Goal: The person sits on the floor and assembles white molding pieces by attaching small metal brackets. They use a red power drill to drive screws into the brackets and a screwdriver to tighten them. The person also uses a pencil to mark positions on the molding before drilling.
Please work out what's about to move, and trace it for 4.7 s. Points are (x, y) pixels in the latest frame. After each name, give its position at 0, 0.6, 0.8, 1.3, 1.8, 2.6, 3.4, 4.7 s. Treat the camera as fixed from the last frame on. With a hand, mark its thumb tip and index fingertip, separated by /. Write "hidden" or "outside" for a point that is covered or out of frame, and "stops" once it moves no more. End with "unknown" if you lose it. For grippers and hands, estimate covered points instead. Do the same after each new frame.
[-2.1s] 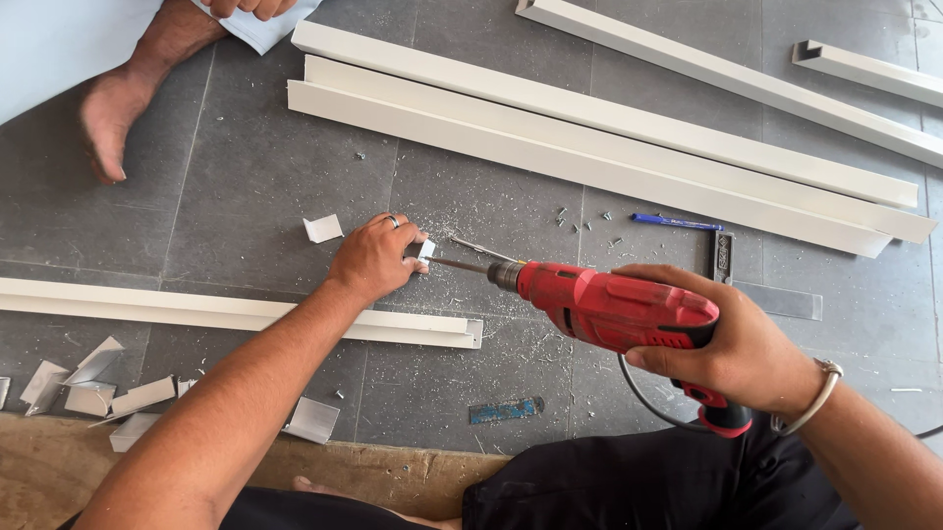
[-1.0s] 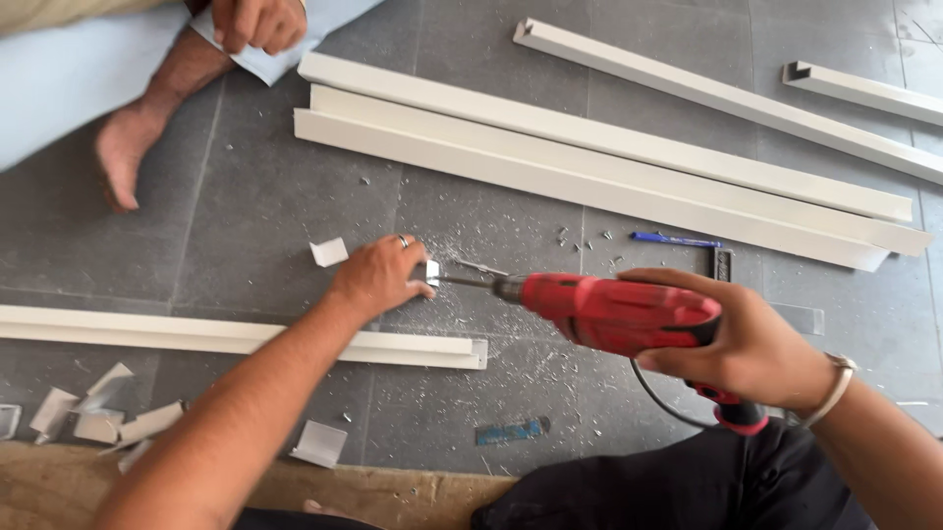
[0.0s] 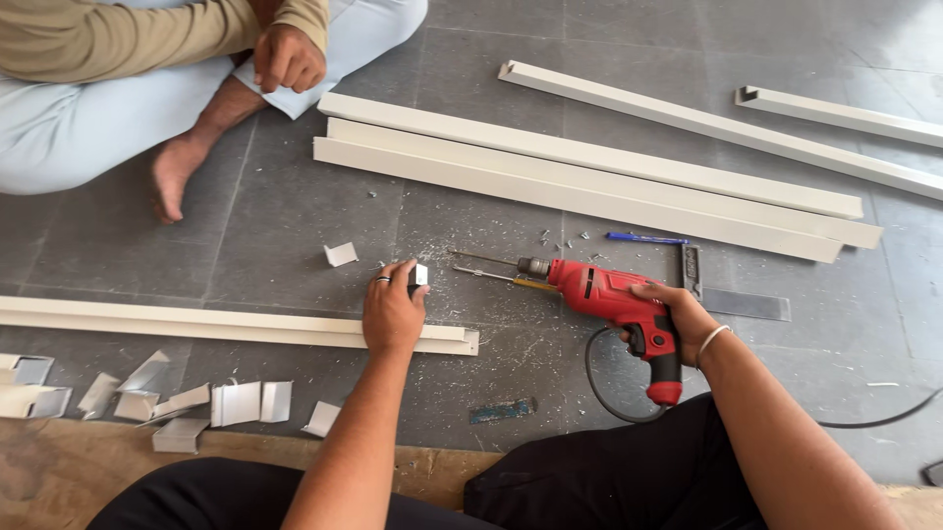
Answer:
red power drill: (616, 299) (604, 320) (562, 317) stops
screwdriver with green handle and yellow shaft: (542, 286) (542, 286) (550, 286) (563, 282) (556, 286) (533, 286) (530, 285) (510, 284)
right hand: (634, 288)/(617, 298) (660, 324)/(625, 285) (659, 324)/(617, 284) (661, 315)/(632, 291) (615, 296)/(608, 276) (591, 297)/(586, 275) (594, 295)/(588, 274) (573, 297)/(550, 265)

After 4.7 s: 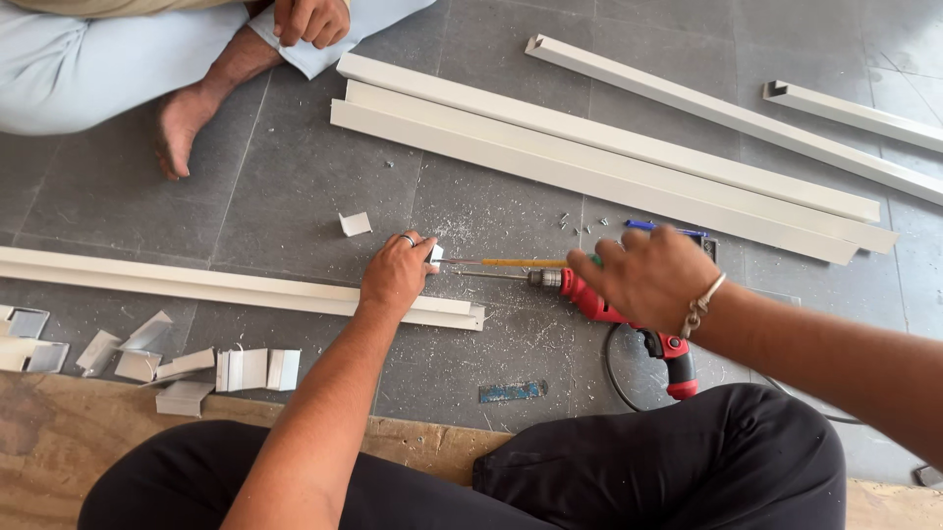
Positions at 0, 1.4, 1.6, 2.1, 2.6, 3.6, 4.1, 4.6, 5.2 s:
screwdriver with green handle and yellow shaft: (542, 264) (549, 287) (546, 290) (547, 279) (542, 290) (541, 277) (545, 273) (546, 294) (547, 292)
right hand: (601, 282)/(579, 248) (566, 298)/(573, 320) (599, 314)/(600, 293) (592, 302)/(565, 260) (589, 316)/(574, 287) (582, 302)/(557, 263) (597, 289)/(572, 254) (588, 319)/(586, 324) (596, 313)/(570, 279)

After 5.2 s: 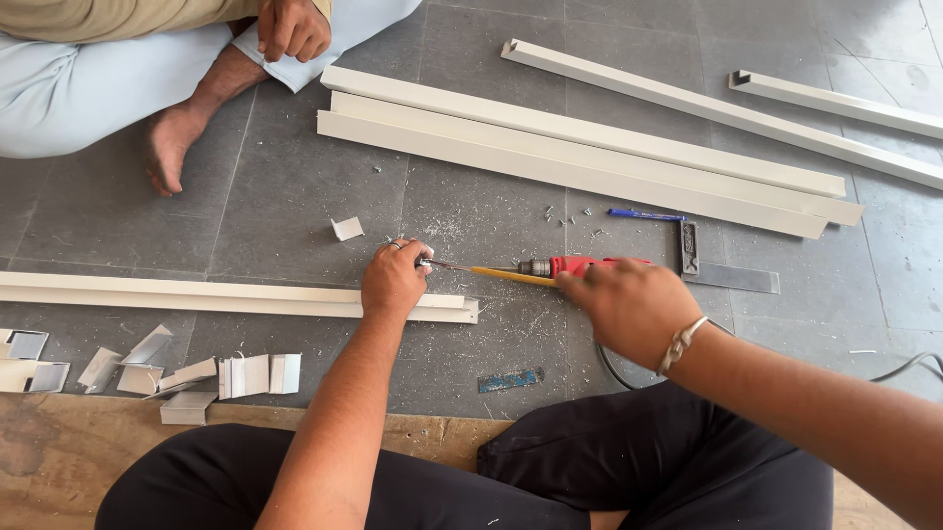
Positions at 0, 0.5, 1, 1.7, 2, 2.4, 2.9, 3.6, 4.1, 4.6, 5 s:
screwdriver with green handle and yellow shaft: (536, 280) (538, 286) (537, 280) (540, 286) (538, 278) (542, 275) (541, 278) (540, 276) (543, 279) (547, 272) (530, 229)
right hand: (584, 297)/(557, 266) (569, 307)/(570, 310) (570, 297)/(573, 303) (566, 314)/(573, 292) (575, 294)/(564, 268) (572, 287)/(555, 256) (584, 294)/(564, 268) (573, 290)/(556, 262) (582, 293)/(562, 268) (609, 280)/(575, 269) (579, 249)/(570, 233)

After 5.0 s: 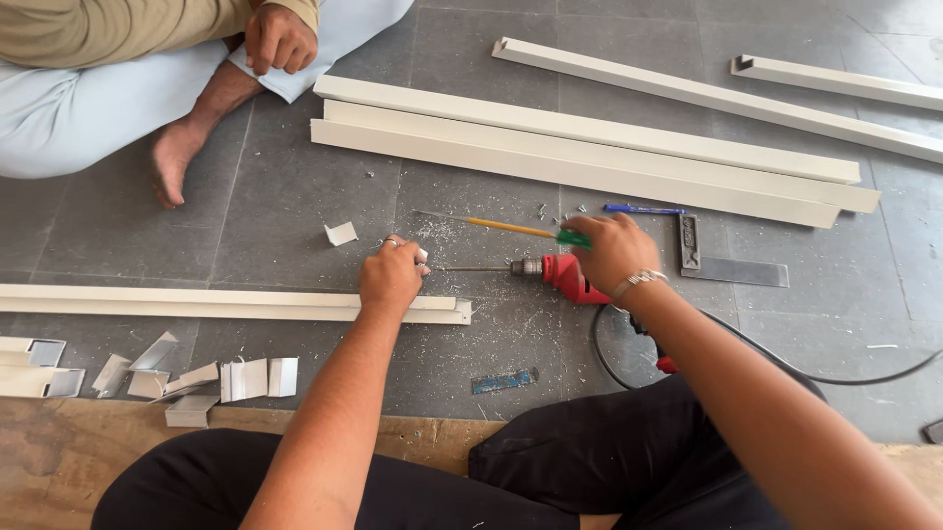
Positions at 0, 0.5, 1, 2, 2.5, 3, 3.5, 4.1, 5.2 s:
screwdriver with green handle and yellow shaft: (523, 230) (475, 233) stops
small metal angle bracket: (420, 258) (430, 269) (466, 285) (479, 281) (421, 265) (405, 272) (407, 271) (404, 266) (515, 308)
long white molding with drilled end: (215, 305) (215, 305) (215, 305) (215, 305) (215, 305) (215, 305) (215, 305) (215, 305) (223, 332)
left hand: (423, 265)/(419, 259) (453, 284)/(422, 257) (479, 298)/(467, 281) (480, 290)/(474, 281) (419, 265)/(415, 256) (401, 275)/(391, 257) (409, 274)/(392, 254) (415, 275)/(395, 258) (476, 339)/(458, 316)
right hand: (574, 248)/(565, 232) (480, 285)/(481, 271) (486, 280)/(484, 301) (497, 278)/(501, 290) (527, 269)/(522, 262) (433, 262)/(432, 257) (439, 280)/(439, 277) (465, 274)/(459, 251) (513, 321)/(502, 294)

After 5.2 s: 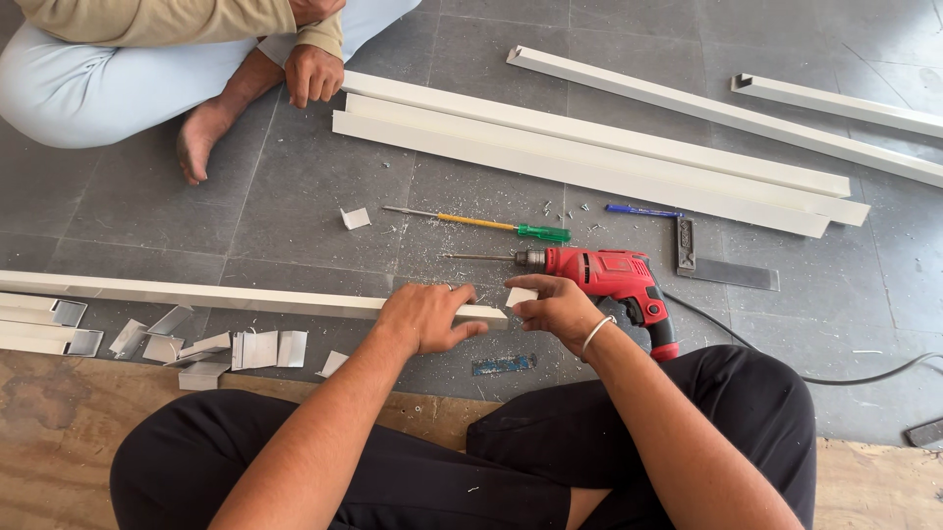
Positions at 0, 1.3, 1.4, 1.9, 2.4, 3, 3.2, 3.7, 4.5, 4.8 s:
small metal angle bracket: (520, 297) (512, 300) (512, 300) (513, 302) (507, 315) (508, 319) (509, 318) (510, 319) (510, 319) hidden
long white molding with drilled end: (245, 297) (243, 286) (245, 285) (254, 285) (258, 294) stops
left hand: (481, 325)/(464, 303) (478, 325)/(469, 292) (478, 325)/(469, 292) (486, 326)/(473, 294) (489, 339)/(485, 303) (495, 341)/(491, 304) stops
right hand: (518, 310)/(508, 285) (509, 314)/(505, 283) (509, 316)/(510, 284) (515, 318)/(511, 285) (507, 330)/(502, 301) (508, 331)/(503, 306) (507, 331)/(502, 307) (507, 333)/(504, 306) (513, 334)/(504, 308) (568, 284)/(564, 275)

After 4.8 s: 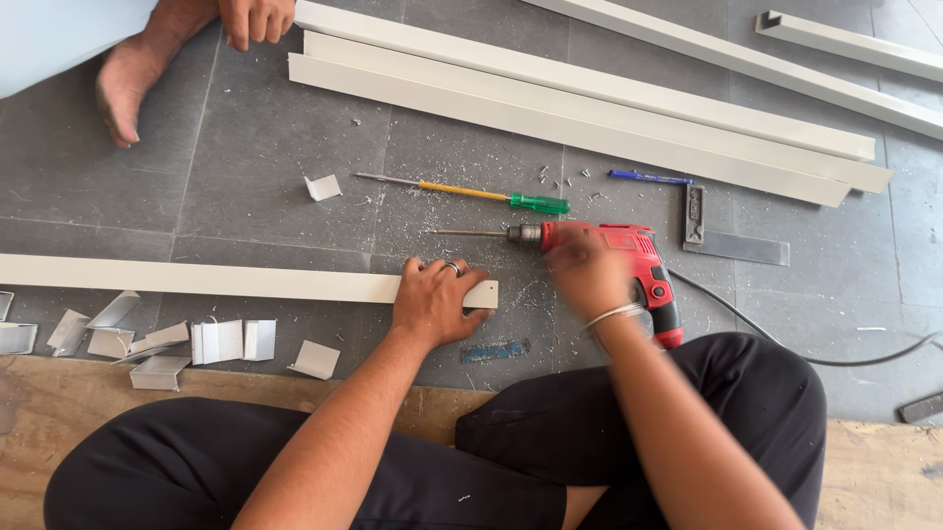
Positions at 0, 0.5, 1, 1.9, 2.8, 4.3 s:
red power drill: (619, 247) (607, 245) (874, 99) (673, 255) (544, 272) (519, 299)
right hand: (565, 254)/(561, 244) (645, 210)/(633, 243) outside/(822, 113) (693, 297)/(654, 221) (578, 312)/(559, 235) (612, 313)/(540, 251)

